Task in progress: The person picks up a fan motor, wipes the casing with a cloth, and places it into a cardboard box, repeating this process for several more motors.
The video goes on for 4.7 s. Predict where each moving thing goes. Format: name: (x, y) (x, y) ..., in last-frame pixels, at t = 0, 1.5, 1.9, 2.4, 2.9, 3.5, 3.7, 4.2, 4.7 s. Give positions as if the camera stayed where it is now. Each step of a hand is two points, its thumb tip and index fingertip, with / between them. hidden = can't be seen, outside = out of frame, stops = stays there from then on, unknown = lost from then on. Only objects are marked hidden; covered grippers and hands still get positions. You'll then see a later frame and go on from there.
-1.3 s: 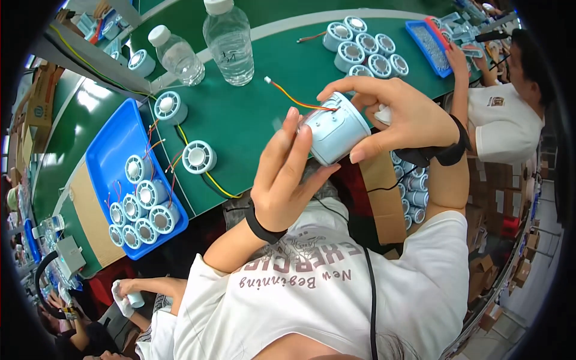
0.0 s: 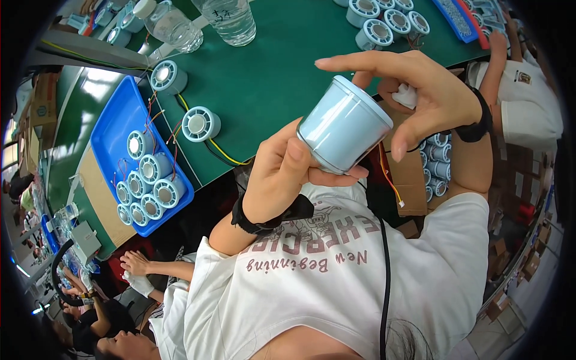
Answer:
light blue fan motor: hidden outside outside outside (373, 64) (359, 109) (357, 110) (374, 109) (431, 103)
white wiping cloth: (405, 95) hidden hidden hidden (418, 59) (417, 79) (414, 89) (415, 92) hidden
left hand: (293, 141)/(338, 111) (317, 128)/(319, 99) (287, 138)/(296, 117) (288, 136)/(286, 110) (351, 121)/(327, 60) (329, 147)/(319, 93) (309, 128)/(334, 104) (319, 107)/(355, 122) (185, 137)/(153, 129)
right hand: (399, 173)/(333, 70) outside outside outside (386, 107)/(352, 25) (411, 105)/(354, 48) (423, 140)/(346, 42) (405, 125)/(366, 64) (425, 106)/(435, 92)

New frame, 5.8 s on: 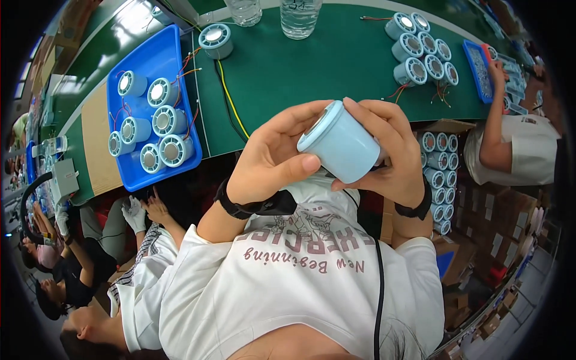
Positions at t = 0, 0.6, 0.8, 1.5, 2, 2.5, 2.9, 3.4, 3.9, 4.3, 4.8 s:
light blue fan motor: (340, 142) (292, 110) (277, 94) (282, 95) (300, 122) (299, 126) (306, 128) (294, 123) (312, 126) (303, 132) (304, 137)
white wiping cloth: hidden (386, 114) (343, 98) (323, 34) (309, 122) (324, 97) (340, 109) (367, 77) (308, 157) (358, 84) (338, 75)
left hand: (319, 162)/(326, 99) (298, 135)/(293, 79) (282, 114)/(276, 70) (290, 115)/(278, 73) (301, 142)/(278, 109) (303, 148)/(274, 116) (316, 157)/(280, 100) (270, 128)/(281, 97) (274, 127)/(298, 107) (297, 158)/(280, 105) (310, 188)/(269, 109)
right hand: (333, 179)/(353, 98) (384, 123)/(393, 73) (356, 96)/(355, 67) (339, 36)/(332, 18) (308, 116)/(303, 106) (331, 90)/(327, 79) (350, 113)/(346, 99) (375, 74)/(373, 62) (317, 156)/(292, 150) (363, 89)/(349, 70) (348, 83)/(340, 67)

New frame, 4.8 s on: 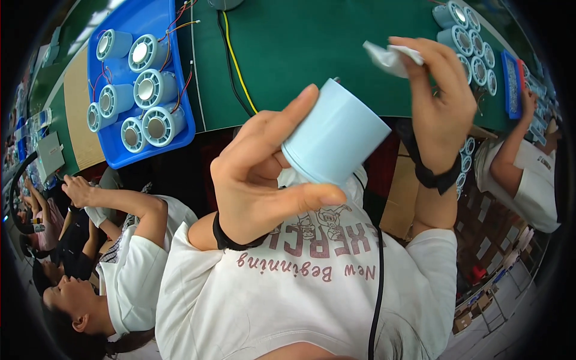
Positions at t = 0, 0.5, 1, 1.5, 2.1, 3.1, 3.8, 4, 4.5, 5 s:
light blue fan motor: (336, 133) (340, 143) (329, 100) (353, 114) (94, 40) (146, 19) stops
light blue fan motor: hidden hidden hidden hidden hidden (484, 122) (450, 152) (445, 164) (452, 222) (442, 238)
white wiping cloth: (391, 58) (388, 72) (417, 79) (402, 107) hidden (509, 127) (471, 196) (474, 196) hidden hidden
left hand: (338, 212)/(291, 86) (324, 188)/(289, 100) (262, 90)/(329, 88) (306, 121)/(356, 120) (106, 34)/(82, 37) (436, 91)/(438, 88) (417, 192)/(454, 116) (412, 174)/(471, 165) outside outside
right hand: (400, 71)/(398, 50) (399, 56)/(400, 43) (434, 89)/(438, 66) (410, 94)/(407, 79) unknown

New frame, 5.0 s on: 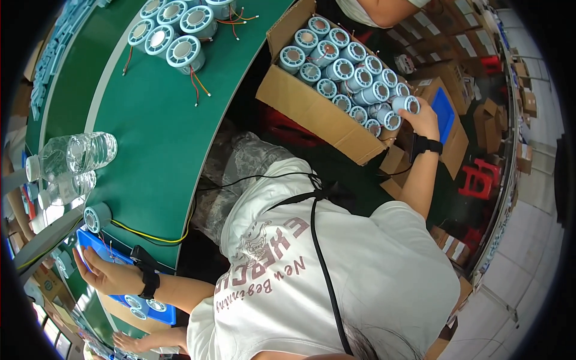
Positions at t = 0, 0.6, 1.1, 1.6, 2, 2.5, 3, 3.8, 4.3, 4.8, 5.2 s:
light blue fan motor: (406, 105) (317, 69) (328, 62) hidden hidden hidden hidden hidden hidden hidden hidden
light blue fan motor: (97, 217) (97, 217) (96, 215) (128, 220) (199, 223) (188, 206) (189, 217) (174, 220) (191, 229) (205, 215) (271, 19)
white wiping cloth: hidden hidden hidden hidden (203, 192) (184, 182) (156, 225) hidden hidden (207, 183) hidden
left hand: (84, 253)/(75, 250) (94, 249)/(84, 245) (102, 213)/(84, 215) (116, 243)/(86, 225) (180, 273)/(125, 186) (202, 240)/(136, 207) (213, 226)/(164, 185) (191, 262)/(90, 290) (155, 313)/(121, 315) (229, 259)/(119, 228) (193, 233)/(129, 241)
right hand: (400, 113)/(414, 100) (310, 75)/(327, 57) (316, 67)/(340, 49) (289, 117)/(272, 78) (222, 215)/(160, 201) (207, 212)/(145, 184) (226, 266)/(83, 188) (206, 220)/(150, 180) (219, 221)/(164, 193) (231, 230)/(174, 198) (265, 29)/(275, 2)

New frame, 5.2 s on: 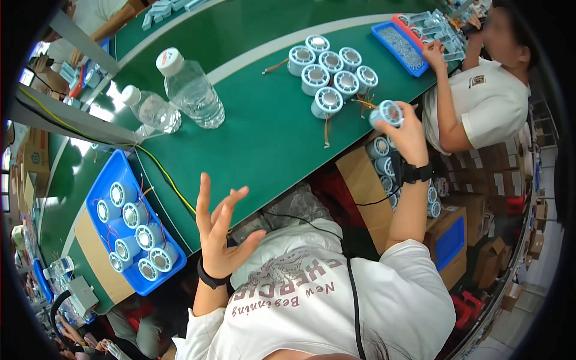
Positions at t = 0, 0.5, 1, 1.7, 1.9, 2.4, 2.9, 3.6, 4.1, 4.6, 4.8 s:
light blue fan motor: (386, 116) (340, 33) (337, 41) stops
light blue fan motor: (89, 146) (89, 146) (89, 146) (89, 146) (89, 146) (89, 146) (89, 146) (151, 83) (175, 66) (192, 77) (200, 93)
white wiping cloth: hidden hidden hidden (198, 213) (183, 231) (154, 227) (143, 223) (95, 152) (118, 156) stops
large clear water bottle: (192, 92) (192, 92) (192, 92) (193, 91) (172, 125) (150, 161) stops
left hand: (265, 233)/(228, 204) (250, 224)/(225, 195) (243, 217)/(226, 183) (198, 201)/(207, 192) (179, 216)/(175, 212) (144, 227)/(134, 216) (132, 211)/(124, 218) (86, 152)/(85, 162) (190, 241)/(175, 218) (237, 238)/(238, 219) (247, 240)/(248, 227)
right hand: (380, 122)/(394, 105) (331, 38)/(347, 25) (346, 23)/(342, 13) (202, 112)/(206, 68) (184, 147)/(183, 103) (193, 128)/(187, 97) (154, 110)/(161, 85) (85, 113)/(100, 102) (187, 78)/(166, 61) (201, 84)/(183, 69) (216, 110)/(189, 85)

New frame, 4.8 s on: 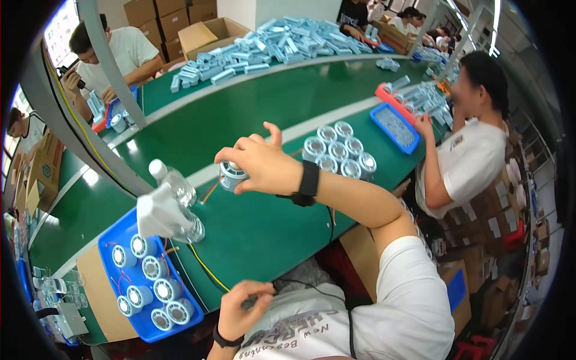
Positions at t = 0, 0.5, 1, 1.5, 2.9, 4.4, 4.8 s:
light blue fan motor: (234, 175) (286, 270) (276, 285) (284, 277) (294, 243) (346, 142) (346, 142)
left hand: (267, 302)/(269, 291) (290, 292)/(265, 275) (286, 306)/(250, 283) (254, 285)/(281, 278) (240, 262)/(279, 265) (209, 311)/(259, 358) (190, 358)/outside
right hand: (246, 191)/(225, 166) (297, 293)/(278, 252) (302, 283)/(271, 253) (306, 274)/(268, 246) (297, 259)/(291, 219) (321, 218)/(315, 192) (295, 230)/(288, 219)

